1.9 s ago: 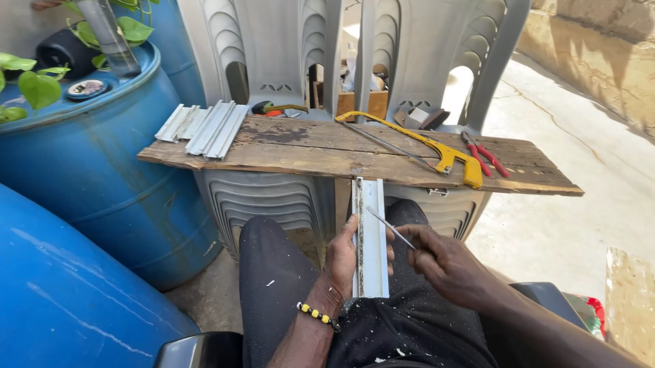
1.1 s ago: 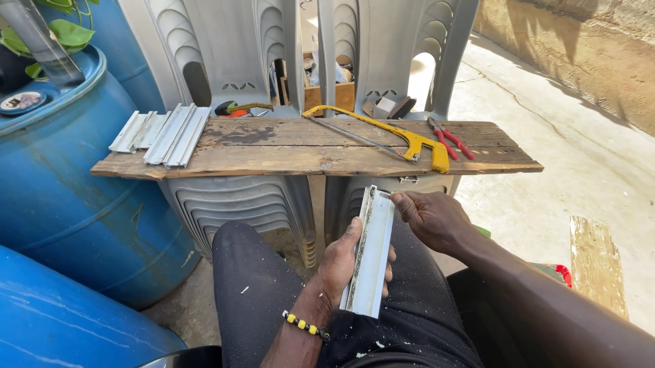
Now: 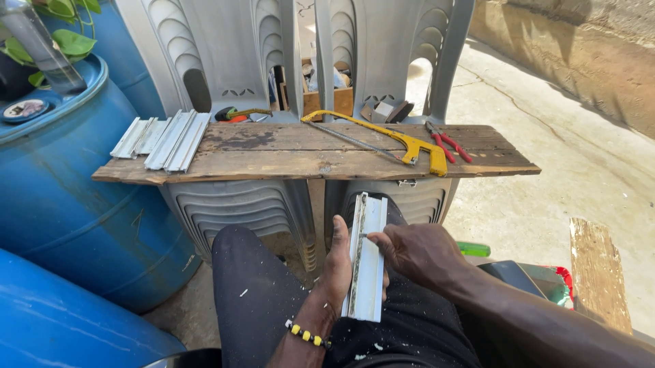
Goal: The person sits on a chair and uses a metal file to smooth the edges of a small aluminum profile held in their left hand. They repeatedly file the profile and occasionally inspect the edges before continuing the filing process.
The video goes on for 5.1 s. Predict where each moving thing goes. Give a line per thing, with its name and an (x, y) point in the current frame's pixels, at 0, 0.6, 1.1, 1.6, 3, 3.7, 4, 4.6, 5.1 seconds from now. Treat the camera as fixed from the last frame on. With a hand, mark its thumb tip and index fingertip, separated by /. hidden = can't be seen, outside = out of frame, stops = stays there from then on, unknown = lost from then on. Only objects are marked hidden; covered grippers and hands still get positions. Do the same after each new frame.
white aluminum profile: (366, 258) (361, 259) (357, 254) (352, 252) (325, 245) (326, 242) (328, 240) (301, 243) (296, 243)
green-handled screwdriver: (467, 248) (464, 253) (456, 258) (463, 265) (446, 266) (444, 269) (447, 278) (429, 357) (423, 358)
left hand: (334, 221)/(388, 239) (322, 223)/(383, 240) (316, 219)/(378, 235) (306, 222)/(369, 226) (311, 214)/(323, 225) (317, 214)/(326, 227) (312, 210)/(329, 219) (273, 221)/(300, 227) (270, 219)/(292, 225)
right hand: (373, 241)/(401, 256) (366, 244)/(396, 260) (355, 254)/(388, 268) (363, 259)/(392, 275) (357, 285)/(382, 287) (354, 292)/(378, 293) (360, 310)/(385, 308) (342, 291)/(344, 307) (345, 289)/(329, 296)

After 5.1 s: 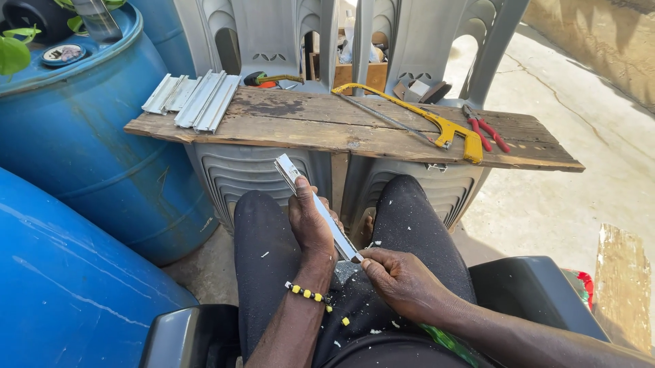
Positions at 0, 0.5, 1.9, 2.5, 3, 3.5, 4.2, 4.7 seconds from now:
white aluminum profile: (320, 210) (322, 207) (332, 214) (374, 232) (391, 224) (387, 231) stops
green-handled screwdriver: (439, 336) (443, 333) (469, 260) (477, 243) (487, 216) (489, 244) (479, 253) (481, 248)
left hand: (297, 182)/(317, 191) (302, 182)/(317, 193) (307, 182)/(341, 201) (361, 196)/(384, 221) (385, 190)/(401, 219) (381, 195)/(396, 223) stops
right hand: (366, 260)/(348, 266) (366, 256)/(362, 277) (379, 263)/(393, 280) (393, 233)/(397, 244) (404, 222)/(409, 231) (402, 243)/(400, 248) (396, 259)/(396, 269) (402, 249)/(403, 259)

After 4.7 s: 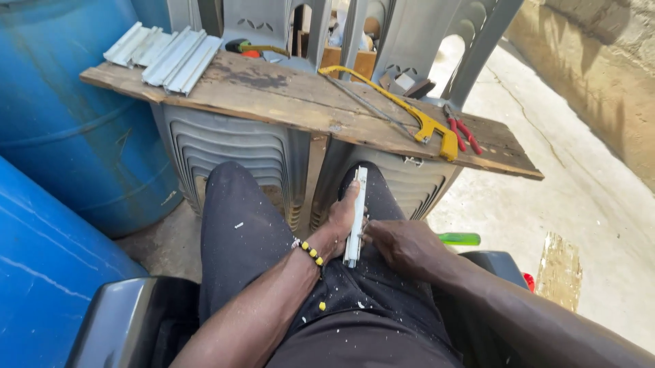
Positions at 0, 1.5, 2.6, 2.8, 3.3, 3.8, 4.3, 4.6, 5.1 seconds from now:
right hand: (374, 234)/(374, 244) (369, 243)/(369, 256) (364, 252)/(386, 260) (379, 231)/(377, 243) (367, 252)/(372, 260) (370, 244)/(375, 254) (364, 246)/(381, 252) (372, 242)/(374, 253) (366, 254)/(372, 264)

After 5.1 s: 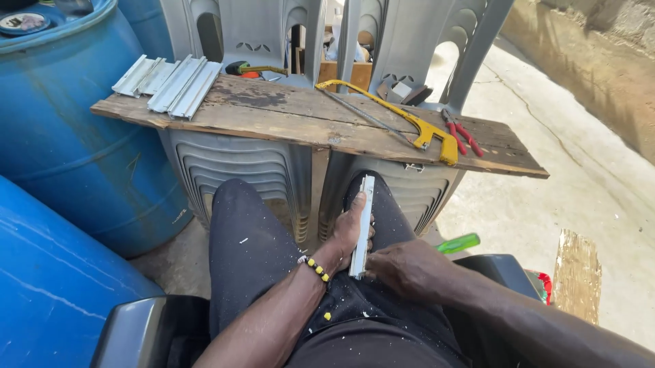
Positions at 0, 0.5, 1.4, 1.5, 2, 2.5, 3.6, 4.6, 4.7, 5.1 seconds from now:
green-handled screwdriver: (448, 246) (449, 243) (449, 243) (453, 243) (458, 232) (479, 223) (470, 229) (482, 222) (479, 224) (448, 231)
left hand: (360, 194)/(373, 222) (359, 192)/(371, 222) (362, 195)/(373, 222) (362, 195)/(372, 222) (362, 192)/(377, 219) (371, 198)/(385, 225) (368, 200)/(384, 227) (372, 202)/(383, 229) (370, 202)/(381, 228) (364, 196)/(381, 223)
right hand: (370, 266)/(376, 276) (371, 266)/(379, 274) (367, 264)/(377, 276) (370, 260)/(378, 272) (383, 234)/(385, 246) (399, 200)/(397, 210) (388, 216)/(392, 225) (401, 190)/(410, 196) (399, 198)/(402, 205) (428, 180)/(427, 189)

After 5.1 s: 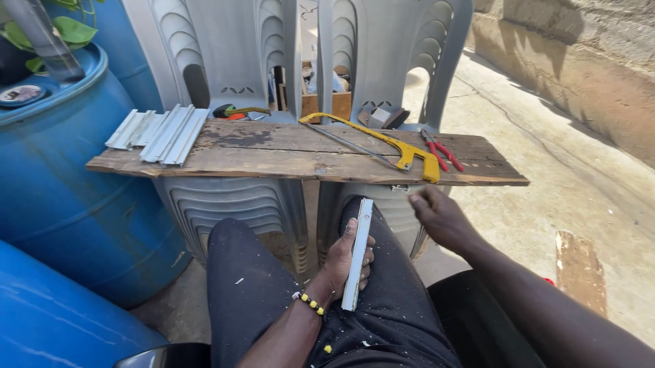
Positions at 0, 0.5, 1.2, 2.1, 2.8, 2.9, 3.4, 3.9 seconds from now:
white aluminum profile: (357, 255) (338, 233) (314, 224) (312, 225) (317, 229) (318, 229) (305, 238) (309, 235)
green-handled screwdriver: (435, 245) (392, 261) (345, 312) (356, 239) (380, 209) (381, 208) (366, 227) (362, 230)
left hand: (353, 219)/(373, 243) (314, 207)/(358, 217) (280, 206)/(335, 212) (282, 200)/(315, 207) (289, 201)/(318, 208) (291, 202)/(312, 198) (271, 209)/(288, 210) (275, 207)/(288, 199)
right hand: (412, 198)/(413, 206) (398, 195)/(379, 202) (351, 335)/(342, 326) (354, 250)/(342, 232) (386, 223)/(381, 203) (386, 221)/(381, 206) (374, 239)/(366, 219) (370, 243)/(362, 220)

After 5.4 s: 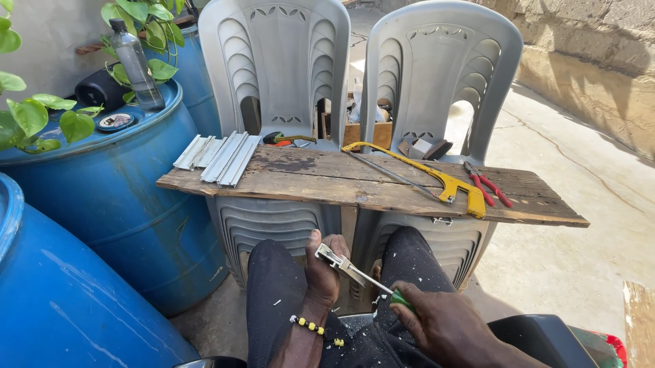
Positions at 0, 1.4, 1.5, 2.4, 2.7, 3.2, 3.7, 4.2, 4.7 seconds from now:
white aluminum profile: (339, 264) (374, 265) (378, 266) (294, 242) (297, 244) (296, 244) (312, 247) (302, 242) (300, 242)
green-handled screwdriver: (390, 293) (399, 261) (400, 260) (411, 297) (399, 307) (379, 301) (357, 289) (396, 302) (386, 296)
left hand: (314, 231)/(341, 260) (359, 245)/(370, 268) (365, 247)/(375, 268) (293, 231)/(306, 222) (287, 239)/(303, 241) (284, 234)/(301, 240) (294, 240)/(321, 246) (282, 241)/(312, 229) (272, 241)/(291, 229)
right hand: (393, 307)/(392, 294) (398, 266)/(394, 282) (396, 266)/(400, 278) (416, 311)/(398, 283) (407, 317)/(386, 301) (397, 315)/(375, 299) (377, 312)/(359, 293) (397, 311)/(390, 302) (404, 314)/(384, 296)

